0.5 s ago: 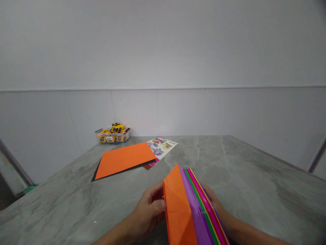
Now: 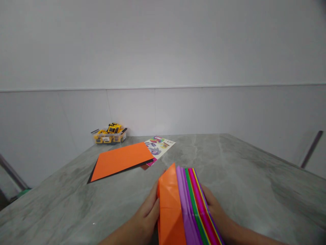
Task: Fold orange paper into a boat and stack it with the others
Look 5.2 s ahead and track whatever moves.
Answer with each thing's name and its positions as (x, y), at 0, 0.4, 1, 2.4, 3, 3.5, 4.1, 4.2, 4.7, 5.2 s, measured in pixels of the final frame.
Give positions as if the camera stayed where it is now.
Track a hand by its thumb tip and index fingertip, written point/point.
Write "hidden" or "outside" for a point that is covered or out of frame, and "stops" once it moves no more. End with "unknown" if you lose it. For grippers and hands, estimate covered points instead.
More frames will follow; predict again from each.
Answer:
stack of multicolored paper boats: (196, 208) (193, 211) (183, 211) (177, 193) (173, 184) (172, 180) (172, 184) (172, 183) (171, 182) (170, 193)
orange paper boat: (171, 206) (168, 208) (160, 206) (158, 201) (157, 193) (156, 191) (156, 194) (157, 194) (157, 195) (158, 211)
left hand: (166, 202)/(170, 180) (162, 196)/(162, 174) (153, 181)/(158, 173) (157, 176)/(159, 174) (161, 177)/(157, 166) (158, 175)/(153, 163) (159, 177)/(155, 166) (159, 177)/(155, 166) (158, 179)/(155, 167) (155, 177)/(158, 172)

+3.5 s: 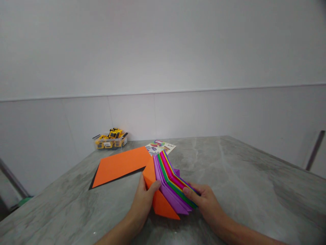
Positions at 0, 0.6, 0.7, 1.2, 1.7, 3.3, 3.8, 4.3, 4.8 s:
stack of multicolored paper boats: (173, 185) (173, 189) (173, 188) (171, 187) (171, 197) (176, 204) (175, 208) (168, 205) (167, 205)
orange paper boat: (157, 196) (157, 199) (158, 199) (157, 200) (159, 216) (198, 179) (196, 186) (194, 193) (191, 200)
left hand: (159, 179)/(153, 167) (160, 182)/(156, 171) (160, 182)/(156, 171) (159, 184)/(156, 171) (156, 182)/(158, 177) (156, 181)/(143, 173) (162, 182)/(166, 184) (161, 182)/(159, 178) (164, 185)/(158, 175)
right hand: (182, 188)/(174, 189) (175, 208)/(176, 197) (175, 207)/(175, 196) (175, 205)/(177, 196) (181, 220)/(184, 210) (189, 176)/(189, 183) unknown

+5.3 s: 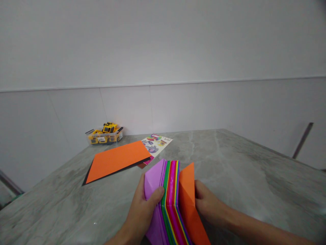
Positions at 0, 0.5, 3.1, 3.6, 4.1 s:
stack of multicolored paper boats: (165, 203) (171, 205) (216, 158) stops
orange paper boat: (190, 204) (191, 208) (204, 153) stops
left hand: (165, 184)/(157, 170) (170, 196)/(160, 179) (161, 185)/(164, 188) stops
right hand: (179, 202)/(167, 194) (175, 222)/(163, 223) unknown

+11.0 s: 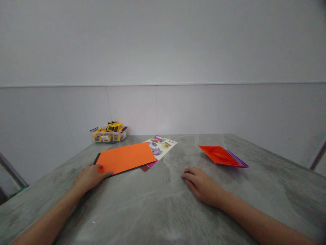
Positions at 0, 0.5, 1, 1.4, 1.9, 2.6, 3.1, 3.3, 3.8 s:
orange paper sheet: (131, 158) (140, 159) (149, 160) (161, 169) (174, 190) (172, 207) (168, 185) (166, 185) (169, 191)
black paper sheet: (100, 171) (110, 164) (118, 157) (128, 157) (140, 160) (129, 162) (100, 168) (96, 168) (98, 172)
right hand: (187, 181)/(181, 179) (187, 182)/(181, 180) (173, 163)/(176, 157) (196, 172)/(195, 172) (213, 174)/(206, 171) (199, 176)/(204, 182) (206, 167)/(206, 170) (204, 170)/(207, 172) (199, 169)/(201, 172)

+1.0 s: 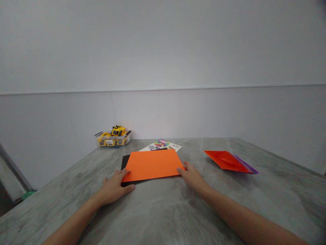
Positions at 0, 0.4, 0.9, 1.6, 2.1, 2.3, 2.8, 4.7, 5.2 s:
orange paper sheet: (154, 165) (167, 174) (180, 197) (179, 216) (174, 192) (172, 191) (176, 199) (175, 209) (174, 211)
black paper sheet: (125, 163) (134, 162) (146, 165) (135, 167) (107, 174) (103, 174) (104, 179) stops
left hand: (133, 185)/(129, 171) (136, 191)/(132, 171) (134, 183)/(134, 175) (136, 183)/(130, 172) (125, 179)/(117, 183) (121, 179)/(115, 183) (152, 193)/(154, 181) (153, 195)/(157, 188) (152, 195)/(156, 188)
right hand: (179, 168)/(181, 162) (203, 178)/(202, 178) (221, 180)/(213, 177) (206, 182)/(211, 189) (213, 173)/(213, 176) (211, 176)/(214, 179) (206, 175)/(208, 178) unknown

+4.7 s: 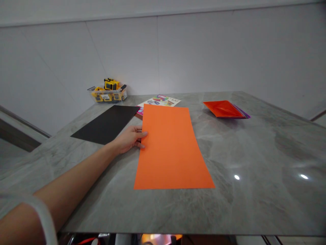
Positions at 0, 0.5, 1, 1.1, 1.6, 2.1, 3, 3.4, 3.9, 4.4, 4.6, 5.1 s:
orange paper sheet: (169, 143) (169, 144) (168, 138) (165, 136) (177, 144) (186, 127) (172, 135) (157, 107) (197, 141) (196, 145) (187, 145) (180, 147)
left hand: (151, 135)/(155, 130) (150, 135)/(154, 131) (148, 130)/(150, 129) (146, 128)/(148, 127) (158, 130)/(159, 132) (150, 121)/(159, 120) (160, 129)/(163, 124) (146, 124)/(143, 116) (174, 174)/(186, 180) (171, 174)/(183, 179) (172, 169)/(177, 173) (164, 143)/(165, 135)

